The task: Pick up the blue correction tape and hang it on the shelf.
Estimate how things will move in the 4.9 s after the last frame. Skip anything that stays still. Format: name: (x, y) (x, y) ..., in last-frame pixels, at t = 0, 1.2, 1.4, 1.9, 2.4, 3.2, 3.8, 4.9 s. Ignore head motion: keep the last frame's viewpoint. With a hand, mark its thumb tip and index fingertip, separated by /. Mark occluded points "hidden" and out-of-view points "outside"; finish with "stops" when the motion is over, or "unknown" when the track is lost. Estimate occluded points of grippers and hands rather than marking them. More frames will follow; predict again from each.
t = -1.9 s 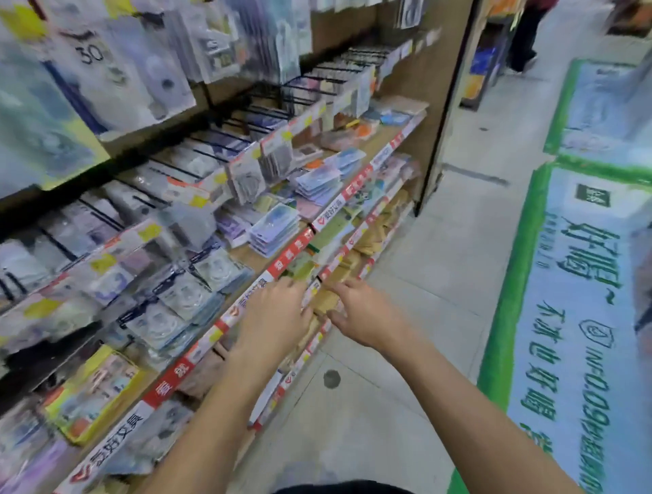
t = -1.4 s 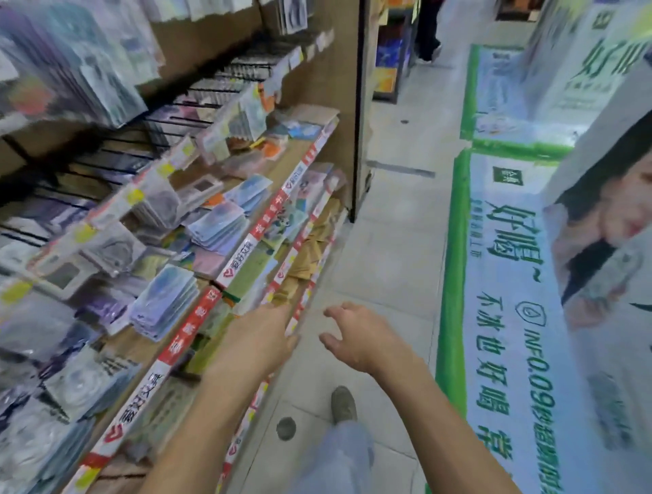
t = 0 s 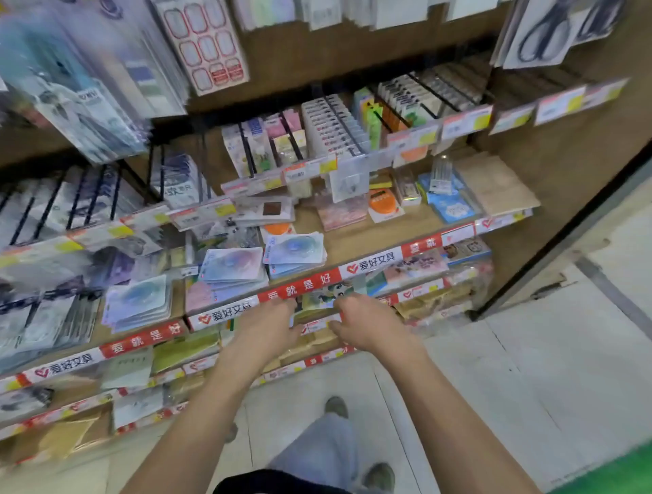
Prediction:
blue correction tape pack: (294, 249) (295, 249) (311, 242) (350, 241) (368, 239) (308, 291) (115, 437) outside
blue-pink correction tape pack: hidden (277, 252) (277, 252) (293, 246) (306, 248) (281, 323) outside outside
left hand: (303, 320)/(295, 302) (293, 283)/(283, 277) (301, 279)/(292, 274) (307, 239)/(271, 257) (319, 243)/(289, 256) (291, 329)/(271, 331) outside outside
right hand: (333, 318)/(335, 302) (306, 243)/(304, 234) (318, 241)/(313, 228) (361, 244)/(358, 232) (381, 242)/(378, 231) (316, 293)/(316, 282) (115, 471)/(128, 433) outside

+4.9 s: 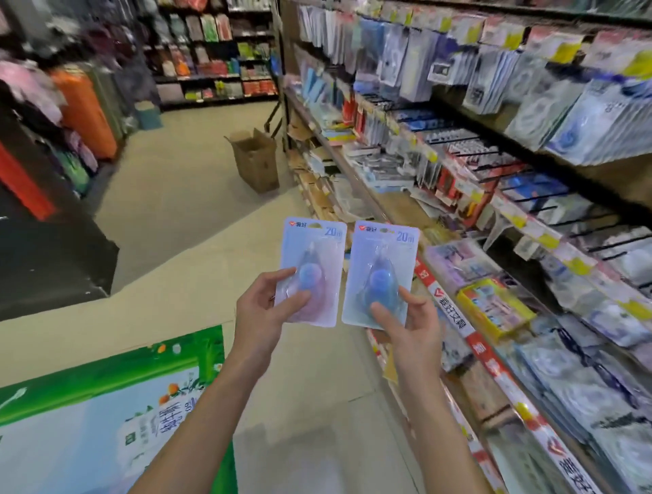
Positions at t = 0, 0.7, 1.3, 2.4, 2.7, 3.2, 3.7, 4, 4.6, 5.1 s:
blue correction tape pack: (380, 275) (345, 89) (399, 69) (450, 34) (453, 30) (454, 42) (475, 50) (483, 53) (519, 55) (532, 61)
blue-pink correction tape pack: (311, 272) (347, 127) (397, 95) (455, 89) (461, 88) (461, 89) (449, 76) (453, 79) (461, 84) (462, 88)
left hand: (309, 294)/(297, 270) (340, 147)/(332, 135) (388, 113)/(386, 107) (443, 102)/(442, 100) (449, 103)/(450, 100) (448, 104)/(451, 100) (434, 86)/(441, 93) (438, 88)/(445, 96) (451, 98)/(451, 95) (449, 103)/(451, 99)
right hand: (369, 304)/(394, 298) (378, 162)/(390, 162) (424, 135)/(435, 137) (469, 101)/(479, 99) (474, 89)/(485, 88) (472, 100)/(485, 102) (492, 99)/(510, 91) (499, 96)/(517, 91) (526, 94)/(547, 92) (535, 102)/(556, 104)

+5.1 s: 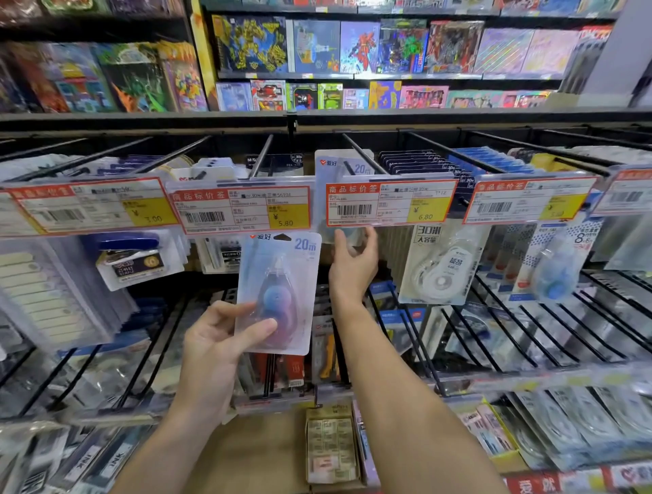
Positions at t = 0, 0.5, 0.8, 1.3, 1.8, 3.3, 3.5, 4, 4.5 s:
blue correction tape pack: (344, 199) (359, 175) (359, 175) (359, 175) (359, 175) (359, 175) (359, 175) (359, 175) hidden
blue-pink correction tape pack: (277, 291) (296, 298) (328, 309) (356, 282) (375, 271) (381, 284) (379, 272) (358, 232) (349, 205)
left hand: (284, 331)/(257, 314) (297, 335)/(276, 322) (316, 356)/(301, 332) (342, 323)/(327, 299) (356, 303)/(340, 280) (365, 309)/(341, 282) (366, 300)/(343, 278) (349, 256)/(327, 247) (346, 231)/(326, 225)
right hand: (340, 232)/(359, 222) (336, 288)/(342, 281) (375, 351)/(387, 350) (380, 364)/(388, 392) (376, 357)/(385, 367) (376, 359)/(389, 381) stops

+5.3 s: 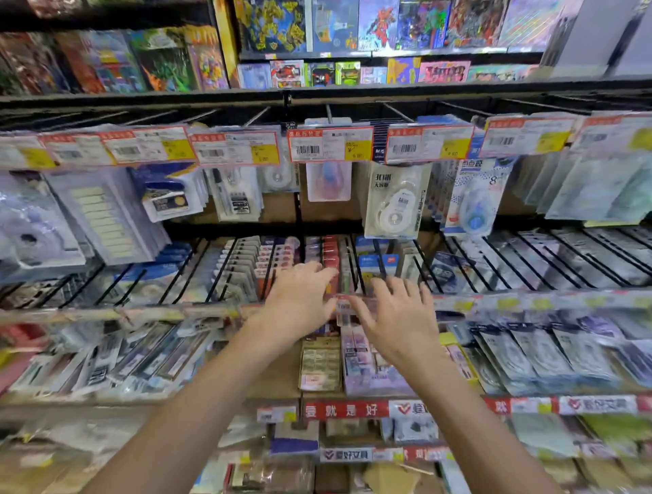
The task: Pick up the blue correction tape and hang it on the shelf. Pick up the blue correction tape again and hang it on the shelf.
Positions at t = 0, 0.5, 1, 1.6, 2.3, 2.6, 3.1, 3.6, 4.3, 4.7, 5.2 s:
left hand: (338, 293)/(335, 264) (475, 466)/(461, 426) outside outside outside outside outside outside outside outside outside
right hand: (353, 294)/(376, 297) (485, 474)/(501, 438) outside outside outside outside outside outside outside outside outside

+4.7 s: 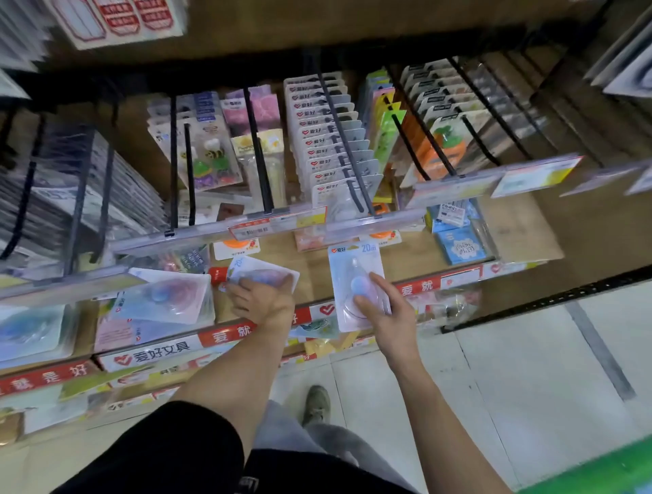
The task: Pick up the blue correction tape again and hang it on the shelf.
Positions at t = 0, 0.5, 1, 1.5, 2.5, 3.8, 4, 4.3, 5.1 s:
blue-pink correction tape pack: (360, 284) (358, 281) (288, 335) outside hidden hidden hidden hidden hidden
blue-pink correction tape pack: (262, 278) (284, 284) (232, 354) outside hidden hidden hidden hidden hidden
left hand: (292, 272)/(237, 279) (317, 293)/(280, 276) (261, 376)/(226, 342) outside unknown
right hand: (358, 298)/(369, 275) (358, 291)/(368, 270) (285, 347)/(294, 324) outside unknown

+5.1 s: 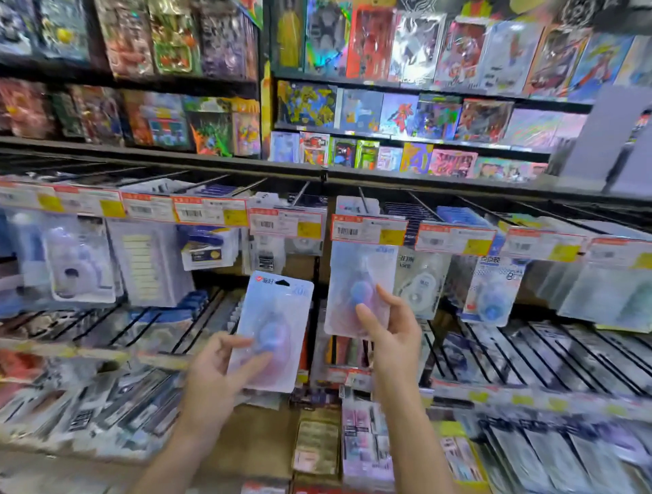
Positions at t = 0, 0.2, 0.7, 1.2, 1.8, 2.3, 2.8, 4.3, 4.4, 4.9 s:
blue-pink correction tape pack: (361, 288) (358, 275) (353, 272) (352, 262) (349, 253) (348, 241) (353, 232) (352, 212) stops
blue-pink correction tape pack: (271, 332) (275, 315) (279, 308) (286, 305) (284, 302) (289, 294) (281, 290) (353, 268) stops
left hand: (268, 356)/(251, 348) (273, 338)/(257, 330) (281, 328)/(262, 321) (280, 322)/(270, 317) (290, 321)/(269, 313) (291, 310)/(274, 305) (278, 305)/(264, 297) (357, 290)/(341, 276) (353, 301)/(344, 284) (353, 287)/(343, 272)
right hand: (360, 305)/(373, 290) (360, 295)/(372, 280) (360, 295)/(376, 275) (356, 282)/(371, 280) (351, 282)/(367, 272) (350, 268)/(366, 258) (353, 263)/(367, 254) (357, 347)/(375, 362) stops

